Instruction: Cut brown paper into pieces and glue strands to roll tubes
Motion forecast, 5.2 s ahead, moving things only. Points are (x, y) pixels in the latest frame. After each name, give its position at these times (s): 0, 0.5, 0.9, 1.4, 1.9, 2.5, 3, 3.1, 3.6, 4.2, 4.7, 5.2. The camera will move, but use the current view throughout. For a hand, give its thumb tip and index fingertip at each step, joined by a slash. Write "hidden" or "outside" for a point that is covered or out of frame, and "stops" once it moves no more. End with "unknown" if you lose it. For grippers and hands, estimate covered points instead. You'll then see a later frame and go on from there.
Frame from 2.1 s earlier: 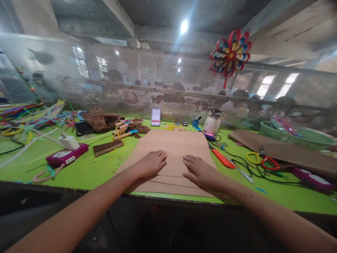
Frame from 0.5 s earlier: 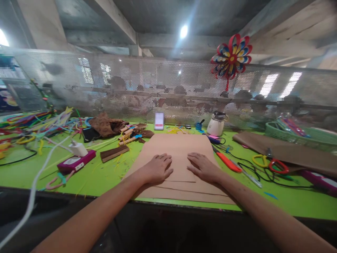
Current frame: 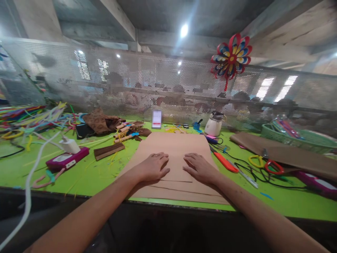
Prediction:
left hand: (170, 170)/(169, 159) (170, 170)/(170, 160) (170, 169)/(170, 159) (170, 169)/(169, 159) (170, 170)/(169, 159) (170, 169)/(169, 159) (170, 169)/(170, 160) (170, 169)/(170, 160) (170, 169)/(170, 160) (169, 168)/(170, 160) (171, 169)/(171, 163) (168, 158)/(164, 147)
right hand: (184, 168)/(183, 161) (184, 168)/(185, 163) (184, 168)/(184, 165) (184, 168)/(184, 164) (184, 168)/(184, 165) (184, 168)/(185, 166) (183, 167)/(185, 167) (184, 167)/(185, 167) (186, 166)/(186, 165) (197, 155)/(194, 155) (187, 166)/(186, 166) (187, 165)/(186, 166)

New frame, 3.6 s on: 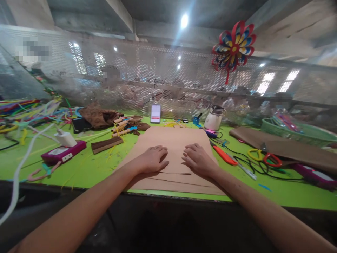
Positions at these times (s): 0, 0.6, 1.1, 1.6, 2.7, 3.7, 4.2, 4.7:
small folded brown paper: (175, 160) (175, 160) (175, 160) (176, 157) (172, 159) (179, 150) (181, 146) (180, 150)
left hand: (169, 162)/(169, 153) (168, 161)/(168, 154) (169, 161)/(170, 156) (166, 151)/(163, 140) (166, 144)/(165, 134) unknown
right hand: (184, 159)/(185, 158) (196, 147)/(192, 148) (186, 159)/(185, 159) (185, 157)/(184, 159) (183, 150)/(183, 147) unknown

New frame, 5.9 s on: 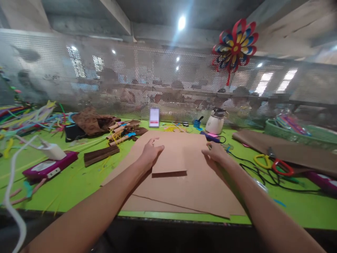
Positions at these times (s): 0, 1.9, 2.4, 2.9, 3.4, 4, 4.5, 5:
small folded brown paper: (170, 157) (163, 157) (149, 143) (157, 158) (173, 161) (176, 161) (173, 165) (172, 174)
left hand: (167, 145)/(161, 139) (158, 148)/(155, 137) (143, 137)/(140, 129) (153, 151)/(153, 140) (171, 149)/(167, 132) (174, 151)/(172, 151) (166, 153)/(164, 155) (172, 156)/(171, 158)
right hand: (204, 149)/(206, 143) (205, 146)/(204, 147) (207, 148)/(207, 151) (198, 148)/(197, 144) unknown

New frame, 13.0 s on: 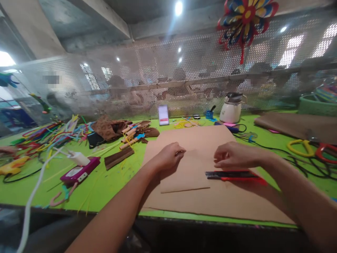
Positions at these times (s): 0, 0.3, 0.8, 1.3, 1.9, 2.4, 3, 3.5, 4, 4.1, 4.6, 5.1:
small folded brown paper: (184, 171) (182, 170) (176, 167) stops
orange utility knife: (234, 176) (228, 176) (218, 175) (219, 177) (220, 179) (219, 181) (220, 182) (222, 185) (223, 189) (220, 187) (213, 184) (204, 186)
left hand: (183, 155)/(186, 156) (181, 155)/(184, 153) (179, 154)/(176, 154) (182, 151)/(179, 150) (184, 153)/(182, 153) (185, 155)/(183, 156) (184, 152)/(182, 154) stops
right hand: (215, 164)/(216, 162) (232, 180)/(228, 177) (216, 177)/(216, 178) (219, 180)/(216, 179) (218, 182)/(215, 181) (216, 184)/(210, 181) (219, 185)/(213, 179) (224, 190)/(218, 184) (226, 193)/(221, 189) (224, 191)/(219, 187) (214, 188)/(210, 186) (204, 191)/(205, 189)

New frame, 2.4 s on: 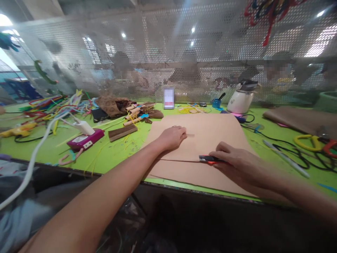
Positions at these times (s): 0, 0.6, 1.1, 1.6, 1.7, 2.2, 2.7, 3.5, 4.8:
small folded brown paper: (180, 148) (179, 146) (179, 145) (179, 146) (179, 146) (179, 146) (178, 146) (179, 146) (169, 130)
orange utility knife: (217, 160) (220, 162) (221, 167) (221, 171) (220, 170) (210, 165) (201, 167) (184, 175) (216, 142)
left hand: (187, 136)/(184, 137) (185, 133)/(183, 135) (185, 134)/(183, 136) (186, 134)/(183, 136) (185, 134)/(183, 135) (185, 134)/(183, 135) (185, 134)/(183, 134) (185, 132)/(183, 134) (169, 114)/(172, 116)
right hand: (214, 162)/(209, 160) (218, 163)/(212, 159) (222, 168)/(216, 164) (223, 171)/(218, 168) (221, 169)/(216, 166) (212, 165)/(209, 164) (202, 166)/(203, 166) (190, 175)/(193, 175) (210, 145)/(205, 142)

